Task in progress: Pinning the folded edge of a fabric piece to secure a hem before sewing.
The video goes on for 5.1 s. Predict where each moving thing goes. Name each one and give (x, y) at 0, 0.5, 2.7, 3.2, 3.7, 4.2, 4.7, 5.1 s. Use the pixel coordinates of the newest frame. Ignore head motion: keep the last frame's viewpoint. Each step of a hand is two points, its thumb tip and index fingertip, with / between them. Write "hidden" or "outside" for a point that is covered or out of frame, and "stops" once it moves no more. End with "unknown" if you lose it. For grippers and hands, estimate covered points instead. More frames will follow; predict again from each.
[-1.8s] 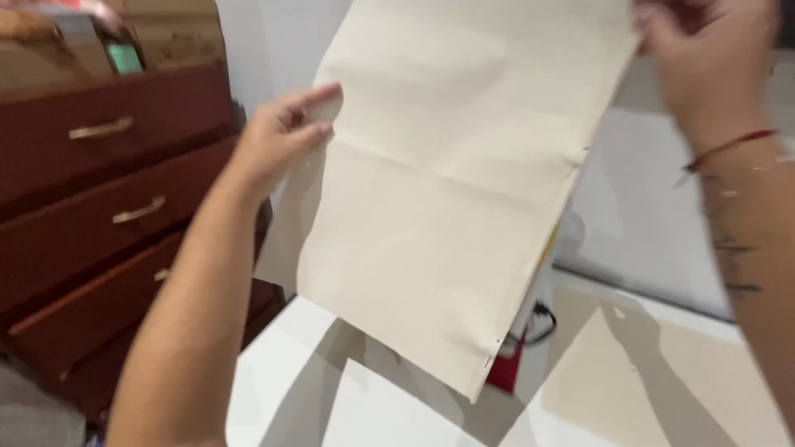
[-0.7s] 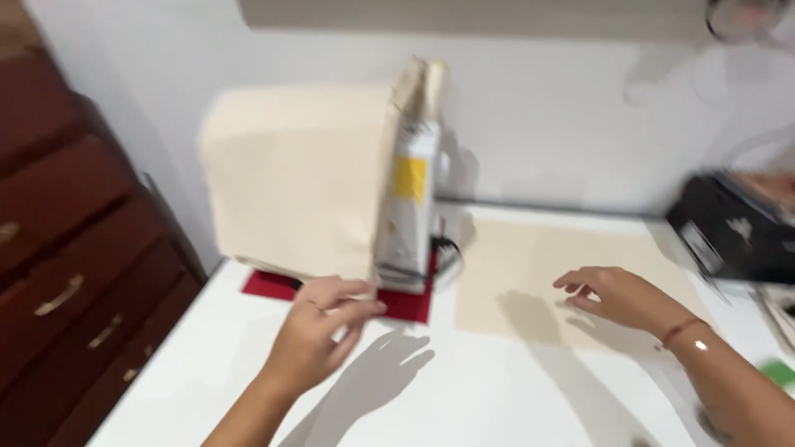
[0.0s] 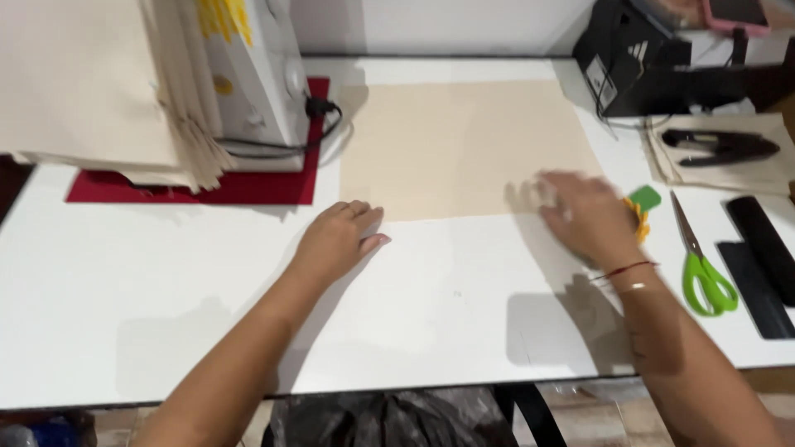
rectangular beige fabric piece: (470, 149) (433, 211) (426, 225) stops
crocheted sunflower pincushion: (637, 220) (662, 249) (599, 232) (599, 232) (599, 232) (599, 232) (599, 232) hidden
blue thread snips: (679, 327) (679, 327) (629, 297) (419, 315) (404, 315) (388, 317) (420, 304) (417, 307)
left hand: (383, 240)/(381, 214) (349, 348)/(346, 306) (410, 368)/(412, 312) (407, 380)/(413, 334) (404, 375)/(412, 336) (401, 376)/(413, 337) (388, 406)/(405, 360) outside
right hand: (538, 216)/(538, 185) (638, 262)/(650, 229) (627, 315)/(628, 291) (462, 335)/(443, 311) (456, 327)/(431, 313) (444, 328)/(418, 314) (460, 318)/(447, 293) (456, 316)/(443, 292)

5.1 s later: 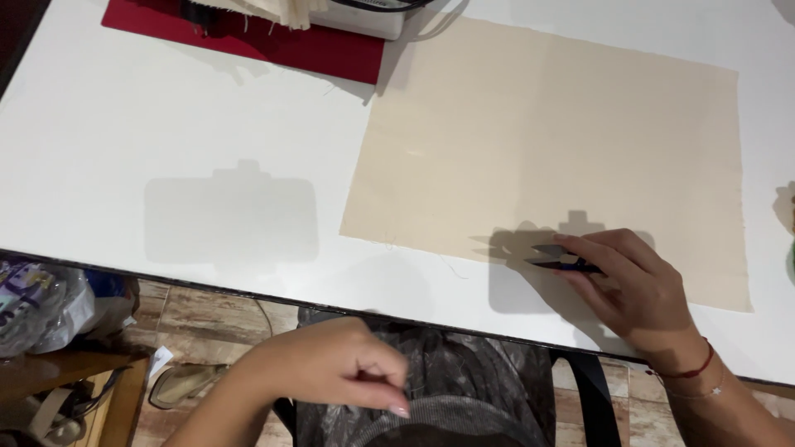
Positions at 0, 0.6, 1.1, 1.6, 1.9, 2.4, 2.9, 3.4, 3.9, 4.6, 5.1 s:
blue thread snips: (565, 258) (467, 255) (458, 255) (488, 228) (481, 237) (445, 234) (436, 238) (398, 247) (423, 232) (549, 282) (622, 338)
left hand: (409, 415)/(384, 412) (441, 321)/(448, 270) (436, 320)/(447, 280) (435, 326)/(433, 266) (417, 357)/(424, 302) (407, 328)/(406, 260) (393, 326)/(395, 265) (392, 352)/(386, 276) (363, 341)/(372, 331) (409, 342)/(421, 336) (214, 358)/(221, 357)
right hand: (567, 270)/(561, 239) (491, 266)/(470, 244) (485, 266)/(461, 250) (488, 247)/(480, 211) (490, 254)/(477, 226) (450, 248)/(439, 219) (444, 247)/(431, 220) (424, 255)/(399, 235) (431, 250)/(420, 221) (535, 295)/(537, 260) (575, 344)/(576, 312)

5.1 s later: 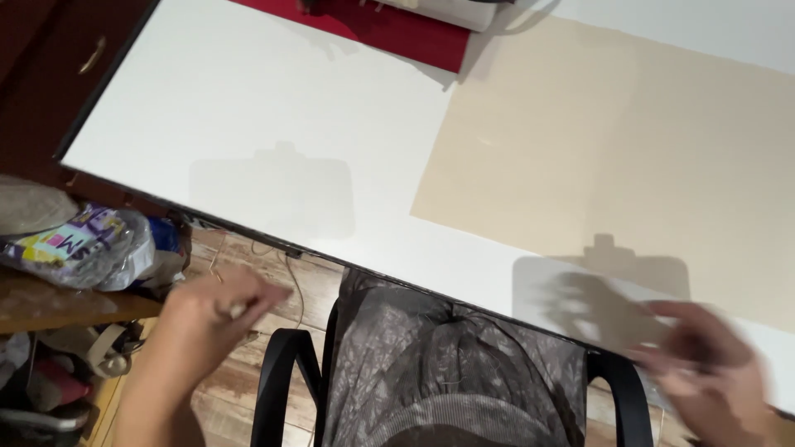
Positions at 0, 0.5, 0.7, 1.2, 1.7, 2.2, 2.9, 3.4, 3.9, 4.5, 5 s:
blue thread snips: (683, 348) (503, 313) (596, 336) (743, 410) outside outside stops
left hand: (277, 302)/(283, 303) (326, 347)/(326, 313) (404, 381)/(409, 377) (505, 321)/(503, 307) (328, 285)/(324, 283) (534, 298)/(567, 264) (651, 255)/(687, 214) stops
right hand: (629, 348)/(634, 315) (488, 313)/(490, 312) (548, 347)/(548, 347) (712, 402)/(709, 373) outside (665, 338)/(666, 332) outside outside outside outside outside

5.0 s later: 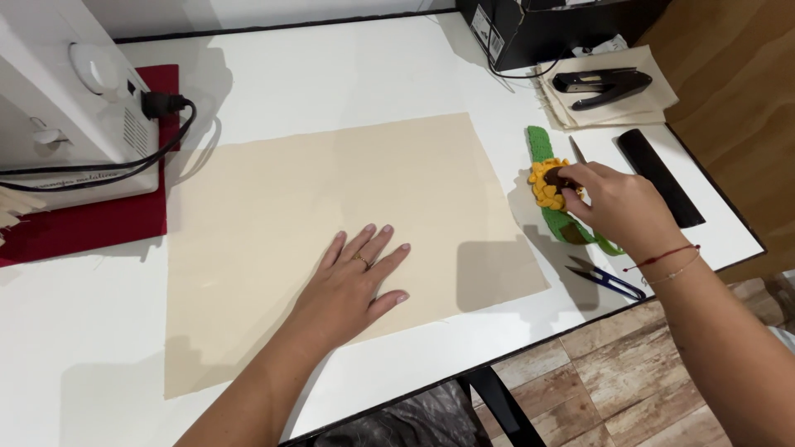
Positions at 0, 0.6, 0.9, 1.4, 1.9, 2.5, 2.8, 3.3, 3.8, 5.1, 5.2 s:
rectangular beige fabric piece: (345, 236) (345, 236) (345, 236) (345, 236) (329, 244) (337, 238) (329, 237) (328, 240) stops
bunch of sewing pins: (560, 176) (596, 150) (462, 209) (344, 263) (342, 272) stops
left hand: (402, 295)/(406, 248) (402, 295)/(405, 250) (385, 274)/(375, 207) (184, 395)/(193, 356) (176, 441)/(167, 396) (183, 419)/(181, 415) (176, 415)/(177, 417) (176, 412)/(167, 422) (171, 442)/(170, 406) outside/(176, 416) outside/(183, 410)
right hand: (566, 189)/(565, 174) (604, 152)/(599, 152) (464, 211)/(461, 199) (349, 258)/(333, 246) (280, 392)/(259, 378) (246, 395)/(249, 384) (236, 389)/(242, 387) (230, 388)/(238, 390) (225, 392)/(238, 388) (227, 397)/(236, 392) (243, 397)/(249, 389)

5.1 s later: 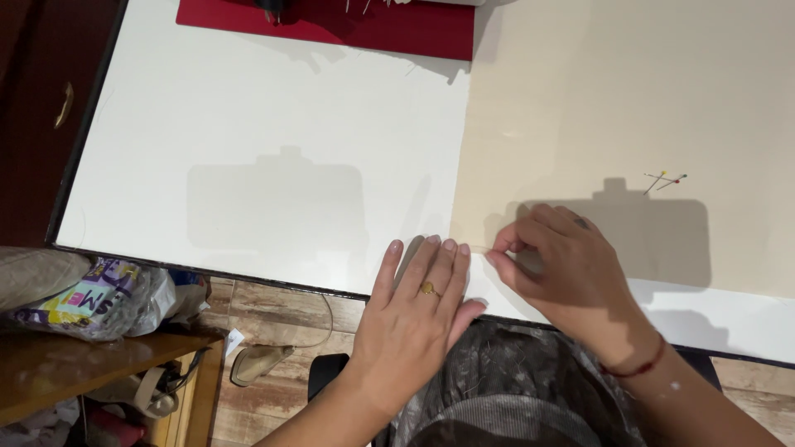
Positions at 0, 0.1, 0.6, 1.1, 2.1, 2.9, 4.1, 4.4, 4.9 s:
rectangular beige fabric piece: (652, 134) (651, 133) (656, 132) (660, 132) (679, 134) (681, 131) (677, 136) (675, 137) (670, 136)
left hand: (489, 303)/(463, 249) (496, 315)/(467, 247) (524, 349)/(483, 252) (546, 366)/(511, 254) (582, 350)/(560, 260) (619, 354)/(596, 265) (675, 367)/(653, 268) (688, 364)/(682, 270) (709, 364)/(711, 273)
right hand: (495, 254)/(509, 253) (511, 261)/(521, 257) (528, 263)/(541, 259) (546, 265)/(561, 261) (596, 267)/(606, 266) (622, 273)/(639, 273) (688, 282)/(705, 283) (700, 277)/(717, 283) (727, 278)/(744, 283)

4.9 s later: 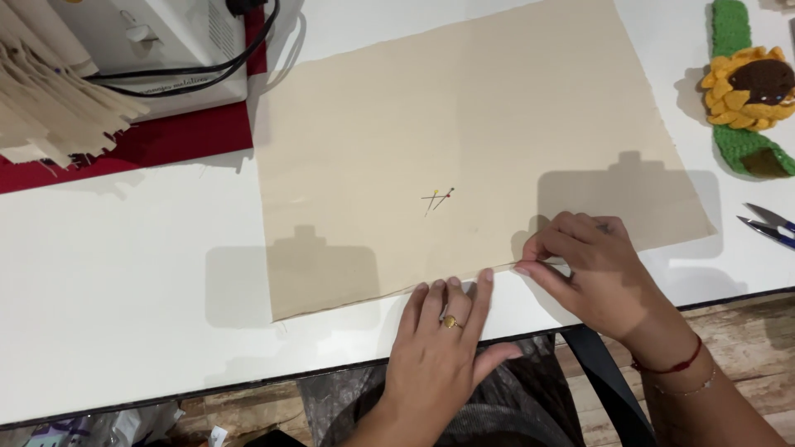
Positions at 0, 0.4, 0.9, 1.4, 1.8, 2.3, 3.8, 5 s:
left hand: (522, 350)/(486, 273) (546, 353)/(502, 269) (572, 346)/(528, 263) (601, 340)/(556, 257) (618, 339)/(577, 253) (639, 336)/(609, 246) (703, 322)/(677, 232) unknown
right hand: (522, 265)/(537, 264) (549, 264)/(557, 261) (580, 256)/(587, 254) (608, 248)/(618, 249) (632, 251)/(638, 243) (660, 246)/(667, 237) (700, 230)/(703, 226) (711, 217)/(712, 218)

